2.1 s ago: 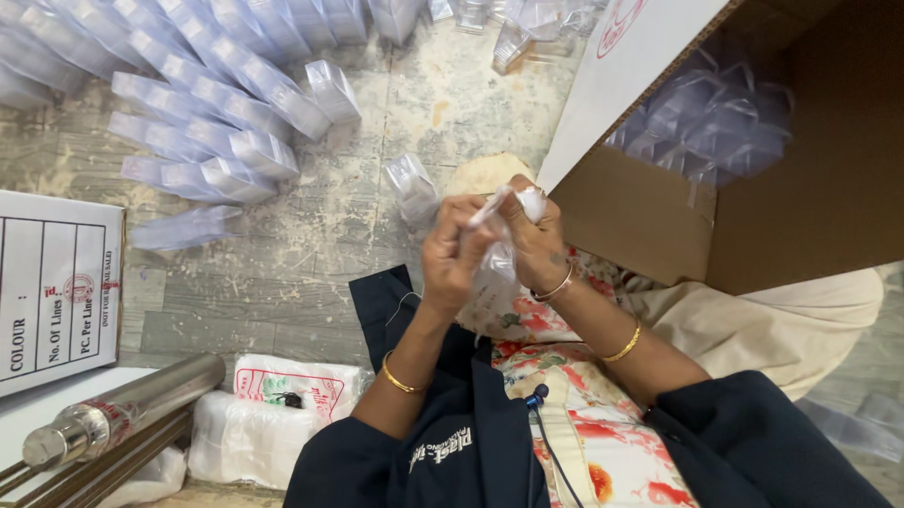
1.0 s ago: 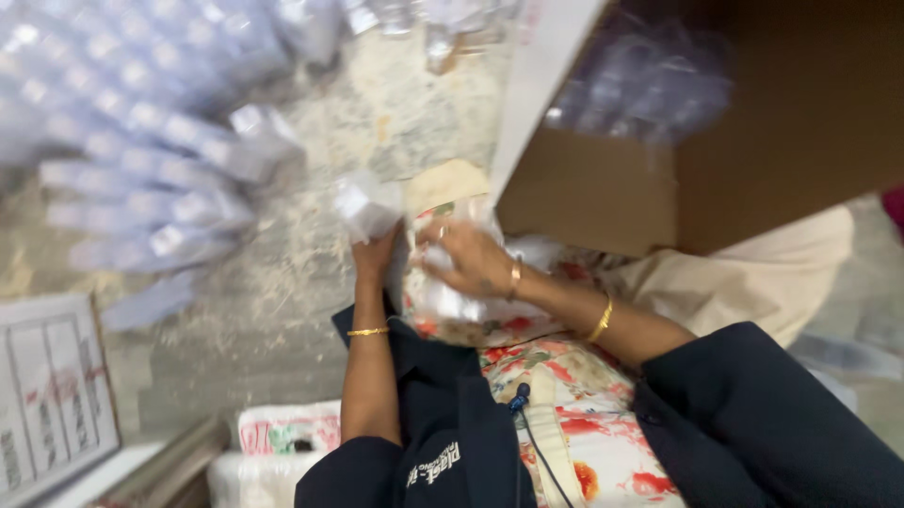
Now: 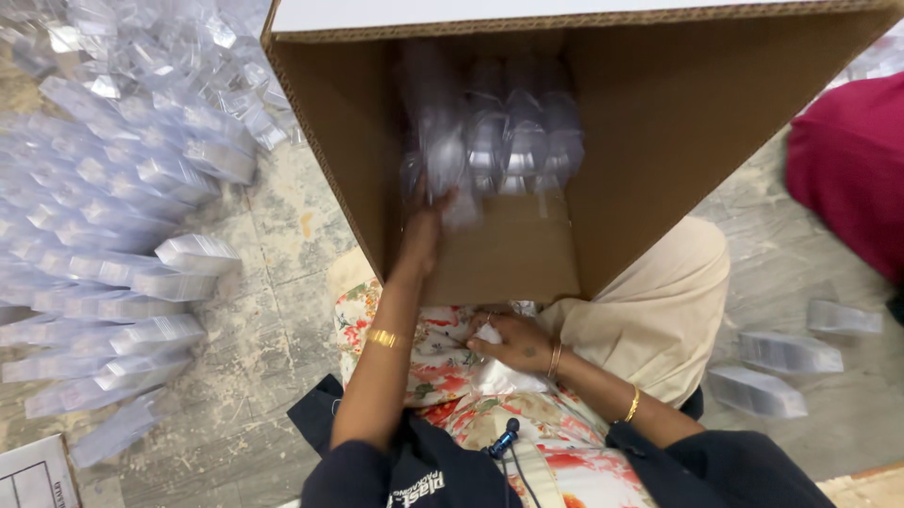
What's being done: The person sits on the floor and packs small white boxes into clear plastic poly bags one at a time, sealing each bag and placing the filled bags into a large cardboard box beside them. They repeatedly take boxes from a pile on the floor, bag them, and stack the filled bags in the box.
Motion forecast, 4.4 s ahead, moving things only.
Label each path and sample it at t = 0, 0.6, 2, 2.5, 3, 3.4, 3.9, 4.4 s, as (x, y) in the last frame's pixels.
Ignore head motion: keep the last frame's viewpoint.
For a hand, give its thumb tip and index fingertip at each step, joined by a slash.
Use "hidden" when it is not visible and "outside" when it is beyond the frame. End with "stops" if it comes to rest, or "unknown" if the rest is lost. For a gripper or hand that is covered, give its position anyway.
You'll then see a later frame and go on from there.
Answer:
bunch of clear poly bags: (501, 367) (502, 372) (538, 341) (528, 350) (514, 349) (500, 341) (455, 342) (471, 332)
stack of clear boxes: (438, 141) (466, 122) hidden hidden hidden hidden hidden hidden
stack of clear boxes: (116, 430) (116, 430) (92, 442) (191, 418) (257, 358) stops
small clear plastic box: hidden hidden (325, 372) (325, 372) (325, 372) (352, 360) (295, 375) (336, 366)
clear poly bag: (444, 158) (467, 133) hidden hidden hidden hidden hidden hidden
left hand: (458, 197)/(430, 166) (466, 110)/(467, 98) (135, 402)/(87, 424) (297, 372)/(253, 387) (288, 370)/(253, 385) (380, 352)/(345, 349) (331, 360)/(282, 364) (360, 354)/(330, 350)
right hand: (470, 347)/(471, 335) (468, 342)/(466, 330) (505, 335)/(510, 321) (496, 338)/(497, 325) (488, 339)/(487, 329) (474, 329)/(473, 312) (439, 324)/(427, 302) (469, 316)/(458, 303)

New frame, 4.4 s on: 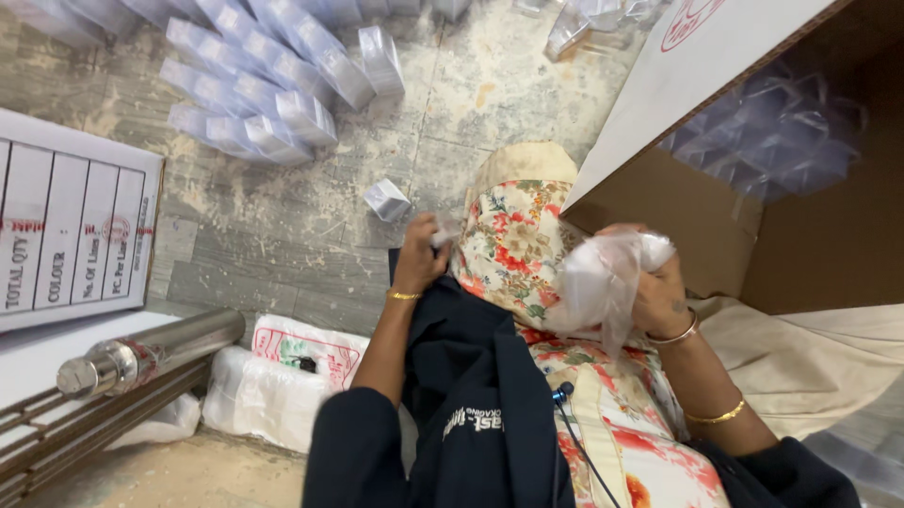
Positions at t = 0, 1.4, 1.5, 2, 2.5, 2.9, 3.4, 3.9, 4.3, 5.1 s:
bunch of clear poly bags: (605, 275) (517, 232) (516, 231) (524, 225) (527, 234) (526, 249) (526, 183) (504, 208) (510, 223) (537, 216)
stack of clear boxes: (386, 199) (386, 199) (386, 199) (386, 199) (386, 199) (386, 199) (386, 199) (386, 199) (386, 199) (443, 191)
stack of clear boxes: (305, 119) (305, 119) (305, 119) (305, 119) (305, 119) (305, 119) (305, 119) (292, 112) (375, 150) (429, 189)
clear poly bag: hidden hidden hidden hidden (504, 250) (486, 293) (445, 197) stops
left hand: (450, 240)/(434, 221) (491, 204)/(487, 193) (477, 210)/(469, 192) (508, 215)/(490, 182) (526, 207)/(520, 202) (438, 225)/(432, 212) (429, 177)/(422, 178) (316, 102)/(259, 95) (399, 154)/(362, 129) (451, 205)/(419, 164)
right hand: (612, 260)/(607, 242) (514, 191)/(521, 183) (515, 186)/(527, 182) (528, 183)/(543, 174) (542, 175)/(532, 194) (504, 204)/(506, 214) (464, 165)/(464, 161) (513, 169)/(515, 152) (522, 184)/(535, 171) (559, 164)/(555, 182)

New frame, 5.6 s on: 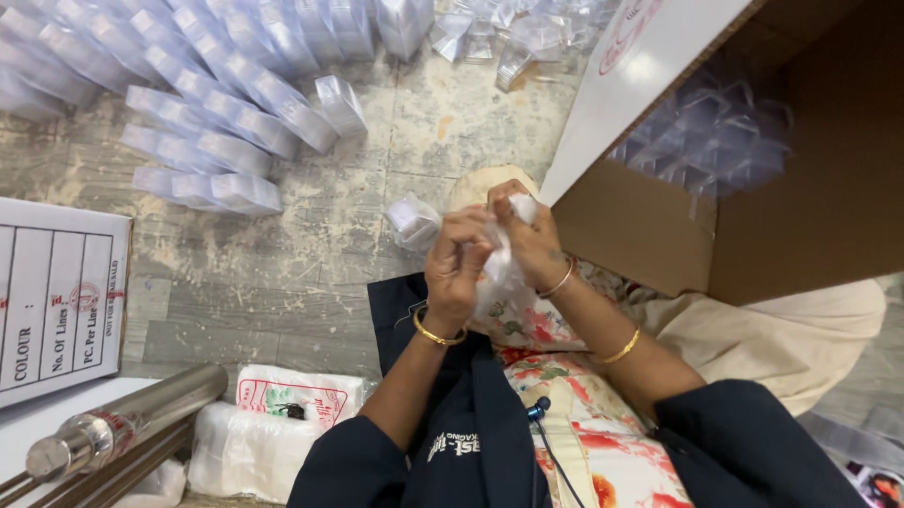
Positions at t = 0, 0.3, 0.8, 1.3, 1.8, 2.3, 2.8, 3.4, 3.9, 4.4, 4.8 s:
bunch of clear poly bags: (501, 261) (527, 259) (500, 236) (507, 303) (557, 338) (550, 336) (556, 323) (544, 279) (515, 268) (476, 271) (463, 276)
stack of clear boxes: (417, 223) (417, 223) (417, 223) (418, 224) (392, 257) (620, 117) (607, 81) hidden hidden hidden hidden
stack of clear boxes: (405, 219) (405, 219) (405, 219) (408, 222) (382, 258) (620, 129) (602, 91) hidden hidden hidden hidden
stack of clear boxes: (340, 106) (340, 106) (340, 106) (340, 106) (340, 106) (340, 106) (340, 106) (335, 117) (407, 220) stops
clear poly bag: hidden (480, 308) (402, 225) (394, 227) (338, 260) (601, 128) (603, 88) hidden hidden hidden hidden
left hand: (493, 242)/(485, 237) (434, 267)/(422, 244) (396, 221)/(387, 211) (436, 236)/(425, 224) (428, 262)/(417, 235) (571, 166)/(592, 166) (402, 146)/(367, 122) (344, 104)/(306, 75) (403, 226)/(397, 191) (456, 238)/(452, 244) (469, 254)/(454, 238)
right hand: (499, 195)/(491, 210) (488, 233)/(493, 239) (434, 203)/(424, 189) (473, 274)/(478, 261) (533, 308)/(535, 297) (530, 305)/(532, 295) (549, 306)/(549, 276) (555, 267)/(566, 258) (509, 239)/(516, 231) (460, 238)/(473, 249) (456, 238)/(469, 233)

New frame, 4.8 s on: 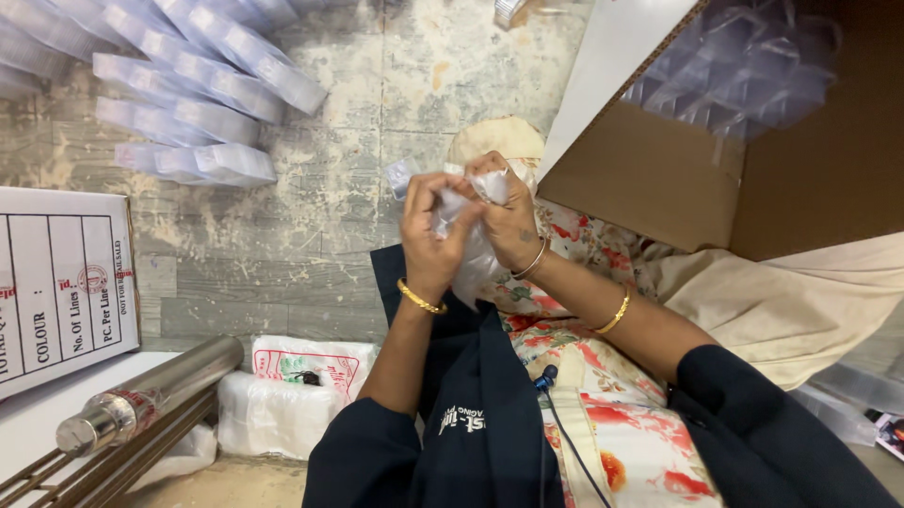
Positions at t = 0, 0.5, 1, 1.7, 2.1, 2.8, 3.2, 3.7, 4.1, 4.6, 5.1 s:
bunch of clear poly bags: (469, 233) (470, 229) (480, 205) (466, 182) (478, 224) (485, 206) (477, 228) (476, 206) (498, 197) (526, 226) (735, 23)
stack of clear boxes: (401, 179) (401, 179) (401, 179) (401, 179) (401, 179) (406, 179) (399, 182) (399, 182) (399, 182) (454, 190) (679, 109)
stack of clear boxes: (234, 164) (234, 164) (234, 164) (229, 161) (333, 185) (389, 175) (385, 178) (385, 178) (385, 178) (442, 187) (671, 102)
clear poly bag: hidden (457, 243) (418, 197) (404, 179) (404, 179) (410, 182) hidden hidden hidden hidden hidden
clear poly bag: hidden hidden hidden hidden hidden hidden hidden (405, 186) (396, 178) (445, 191) (663, 118)
left hand: (474, 209)/(457, 193) (438, 209)/(439, 204) (376, 175)/(367, 162) (233, 142)/(166, 148) (355, 182)/(302, 170) (419, 192)/(370, 151) (461, 205)/(451, 205) (357, 183)/(343, 179) (392, 199)/(356, 185) (431, 195)/(416, 163) (643, 123)/(633, 95)
right hand: (458, 192)/(473, 186) (464, 169)/(460, 179) (425, 161)/(428, 151) (457, 150)/(448, 139) (469, 176)/(471, 166) (484, 149)/(489, 164) (448, 172)/(451, 176) (423, 158)/(423, 148) (426, 160)/(430, 139) (454, 221)/(448, 156) outside/(715, 10)

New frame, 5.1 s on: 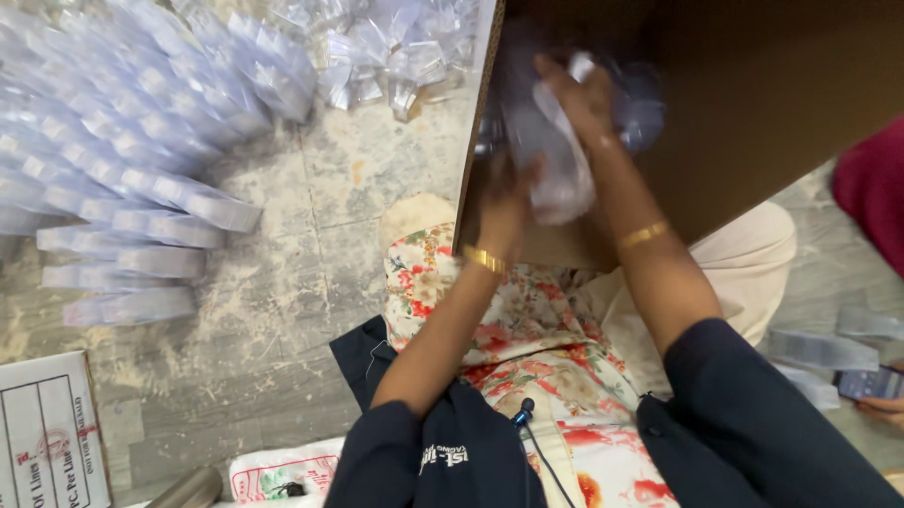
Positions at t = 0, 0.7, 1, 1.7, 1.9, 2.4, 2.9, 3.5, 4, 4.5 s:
bunch of clear poly bags: (582, 78) (464, 287) (417, 279) (402, 284) (403, 290) (397, 283) (423, 287) (405, 237) (413, 266) (404, 279)
stack of clear boxes: (222, 210) (221, 205) (288, 225) (296, 273) stops
stack of clear boxes: (148, 303) (148, 303) (148, 303) (148, 303) (148, 303) (148, 303) (148, 303) (148, 303) (141, 298) (233, 308)
clear poly bag: hidden hidden hidden hidden hidden hidden (399, 331) (355, 271) (334, 269) (334, 269)
left hand: (530, 172)/(519, 151) (214, 183)/(143, 173) (305, 225)/(270, 210) (372, 264)/(363, 266) (355, 262)/(356, 274) (372, 269)/(356, 263) (347, 308)/(346, 308) (333, 261)/(319, 257) (157, 279)/(89, 290) (250, 295)/(205, 298)
right hand: (543, 63)/(565, 71) (464, 269)/(443, 245) (403, 246)/(412, 237) (375, 242)/(381, 242) (379, 246)/(385, 245) (375, 248)/(389, 227) (385, 250)/(383, 266) (359, 240)/(362, 227) (393, 236)/(387, 232) (391, 245)/(388, 236)

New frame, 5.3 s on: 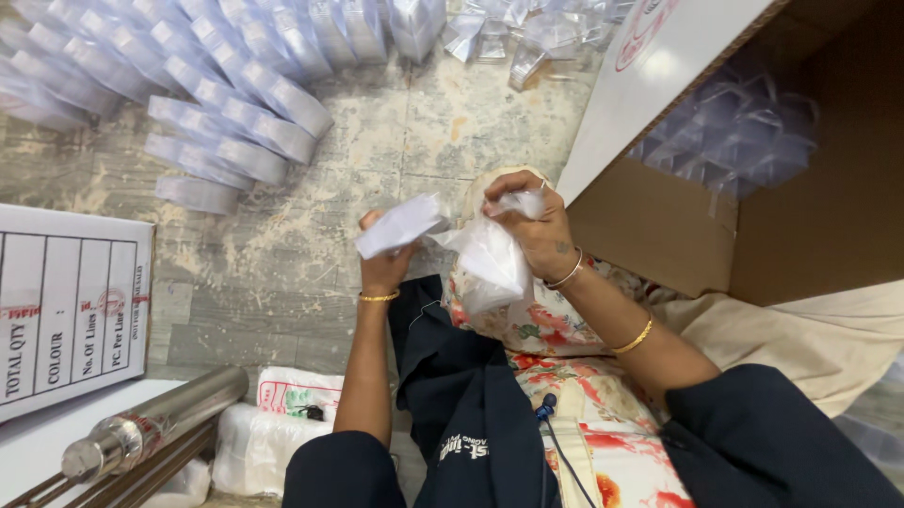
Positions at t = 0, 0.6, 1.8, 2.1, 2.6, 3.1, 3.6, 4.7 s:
bunch of clear poly bags: (494, 254) (495, 250) (505, 234) (511, 242) (711, 227) (718, 144) (633, 280) (508, 251)
stack of clear boxes: (417, 222) (427, 212) (427, 212) (427, 212) (628, 230) (690, 151) hidden hidden
stack of clear boxes: (391, 230) (417, 207) (417, 207) (416, 209) (618, 225) (683, 148) hidden hidden
stack of clear boxes: (253, 161) (253, 161) (253, 161) (253, 161) (253, 161) (253, 161) (253, 161) (418, 217)
clear poly bag: hidden hidden (417, 210) (418, 212) (624, 236) (685, 167) hidden hidden
left hand: (421, 238)/(397, 214) (430, 233)/(376, 196) (397, 221)/(385, 213) (447, 225)/(437, 211) (570, 311)/(554, 240) (646, 227)/(641, 177) (235, 170)/(173, 165) (441, 212)/(414, 189)
right hand: (489, 213)/(496, 200) (493, 192)/(499, 204) (444, 190)/(442, 170) (430, 229)/(416, 185) (681, 237)/(743, 189) (714, 78)/(719, 77) (650, 238)/(635, 197) (503, 208)/(507, 202)

